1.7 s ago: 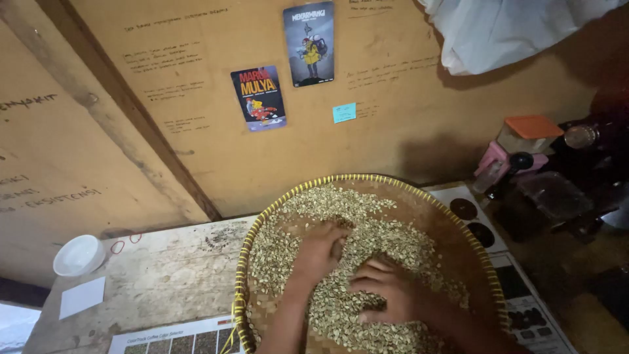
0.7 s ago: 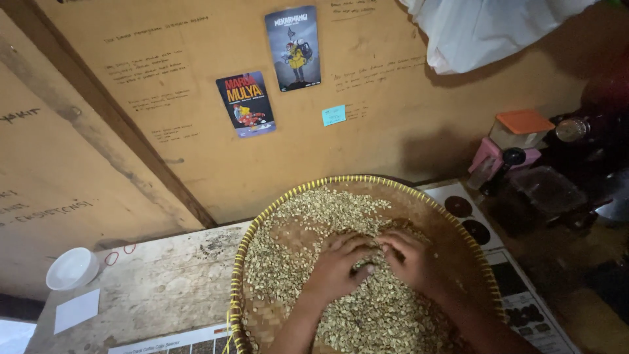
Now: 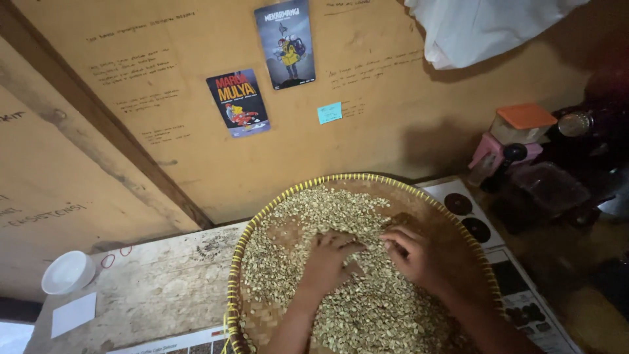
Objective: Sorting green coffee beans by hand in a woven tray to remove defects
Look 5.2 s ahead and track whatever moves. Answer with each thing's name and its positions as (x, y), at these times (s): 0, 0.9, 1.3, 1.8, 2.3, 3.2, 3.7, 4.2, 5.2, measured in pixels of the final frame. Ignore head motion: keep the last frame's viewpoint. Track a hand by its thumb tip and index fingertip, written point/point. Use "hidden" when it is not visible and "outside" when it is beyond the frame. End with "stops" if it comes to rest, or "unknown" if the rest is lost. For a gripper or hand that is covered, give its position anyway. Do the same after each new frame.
left hand: (360, 266)/(368, 247) (329, 238)/(336, 228) (322, 234)/(327, 222) (321, 233)/(327, 222) (321, 230)/(325, 223) (333, 240)/(330, 231) (337, 241)/(332, 224) (337, 239)/(334, 226) (337, 238)/(334, 220)
right hand: (388, 245)/(379, 238) (374, 262)/(369, 263) outside/(330, 335) (354, 302)/(347, 288) (371, 315)/(359, 306) (408, 265)/(414, 246) (381, 245)/(376, 239) (372, 241)/(367, 235) (362, 249)/(361, 246)

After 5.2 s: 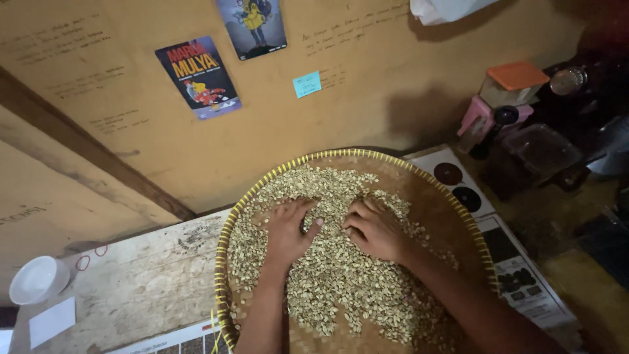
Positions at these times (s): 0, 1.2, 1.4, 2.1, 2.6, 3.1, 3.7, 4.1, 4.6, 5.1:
pile of green coffee beans: (334, 246) (329, 250) (328, 253) (345, 255) (345, 255) (345, 255) (335, 252) (331, 243) (332, 231) (328, 235)
left hand: (323, 222)/(318, 203) (320, 223)/(315, 204) (319, 219)/(315, 201) (319, 218)/(316, 201) (316, 225)/(312, 203) (315, 225)/(312, 206) (298, 213)/(296, 198) (287, 207)/(284, 195) (271, 203)/(266, 191) (279, 205)/(274, 192)
right hand: (349, 231)/(349, 228) (337, 216)/(337, 214) (338, 215)/(338, 214) (434, 244)/(427, 238) (611, 245)/(605, 234) (446, 282)/(433, 226) (355, 327)/(345, 315) (348, 288)/(335, 274) (285, 286)/(274, 262) (347, 282)/(338, 264)

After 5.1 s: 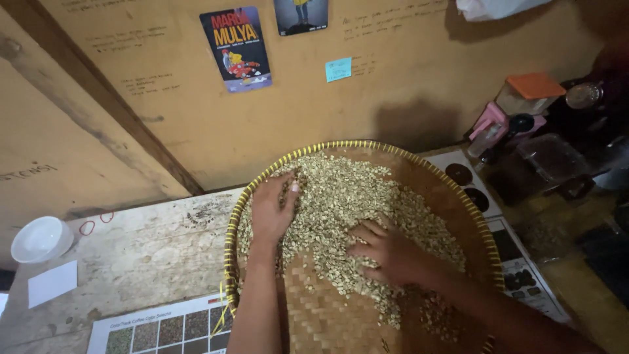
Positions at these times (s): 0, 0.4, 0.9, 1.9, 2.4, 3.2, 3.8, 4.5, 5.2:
right hand: (358, 269)/(350, 252) (345, 238)/(344, 235) (325, 252)/(330, 251) (326, 252)/(324, 253) (332, 259)/(327, 260) (327, 272)/(334, 273) (346, 274)/(346, 285) (346, 234)/(350, 250) (590, 188)/(594, 201)

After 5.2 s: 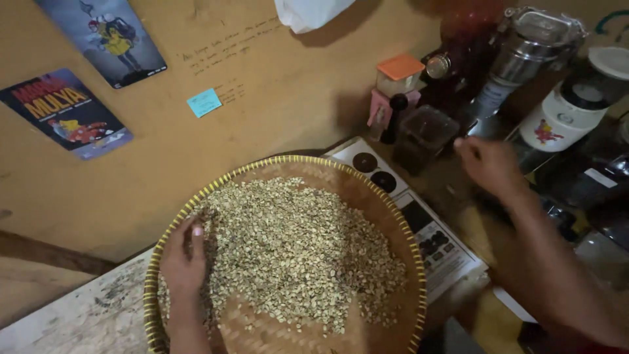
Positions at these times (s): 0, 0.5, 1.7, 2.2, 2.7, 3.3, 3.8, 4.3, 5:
pile of green coffee beans: (285, 251) (285, 251) (274, 245) stops
right hand: (459, 144)/(466, 154) (347, 279)/(337, 263) (253, 263)/(256, 262) (265, 260)/(262, 256) (263, 260)/(256, 258) (264, 263)/(267, 262) (251, 277)/(243, 269) (251, 265)/(245, 260) (243, 261)/(246, 264)

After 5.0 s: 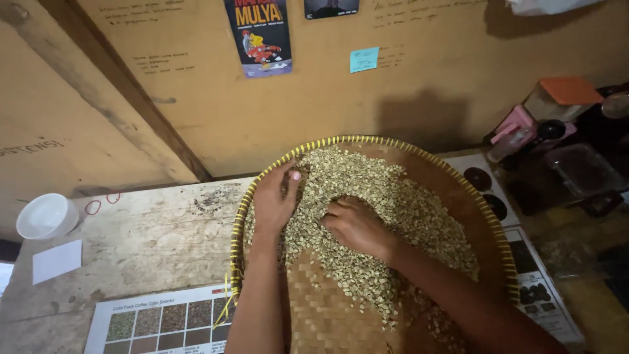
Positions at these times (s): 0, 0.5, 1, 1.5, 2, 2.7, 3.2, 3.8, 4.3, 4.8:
right hand: (330, 225)/(331, 229) (328, 221)/(333, 226) (335, 215)/(332, 214) (328, 226)/(324, 225) (331, 233)/(327, 227) (337, 203)/(332, 208) (331, 222)/(326, 226) (319, 230)/(310, 224) (315, 238)/(313, 235) (322, 255)/(316, 250)

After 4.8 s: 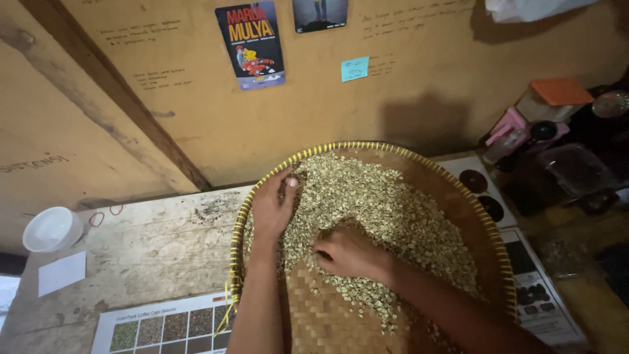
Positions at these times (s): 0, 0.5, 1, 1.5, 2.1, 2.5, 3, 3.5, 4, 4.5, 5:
left hand: (295, 181)/(292, 170) (298, 184)/(295, 171) (294, 187)/(293, 174) (296, 188)/(296, 174) (299, 184)/(297, 172) (296, 185)/(295, 172) (296, 185)/(295, 173) (301, 188)/(294, 170) (347, 215)/(346, 197) (331, 198)/(330, 184) (331, 196)/(328, 182)
right hand: (321, 260)/(314, 255) (484, 207)/(481, 209) (603, 216)/(580, 216) (373, 290)/(366, 249) (354, 207)/(359, 186) (343, 273)/(332, 264) (355, 273)/(342, 250) (342, 288)/(325, 267) (354, 280)/(351, 278) (336, 300)/(335, 293) (336, 300)/(338, 293)

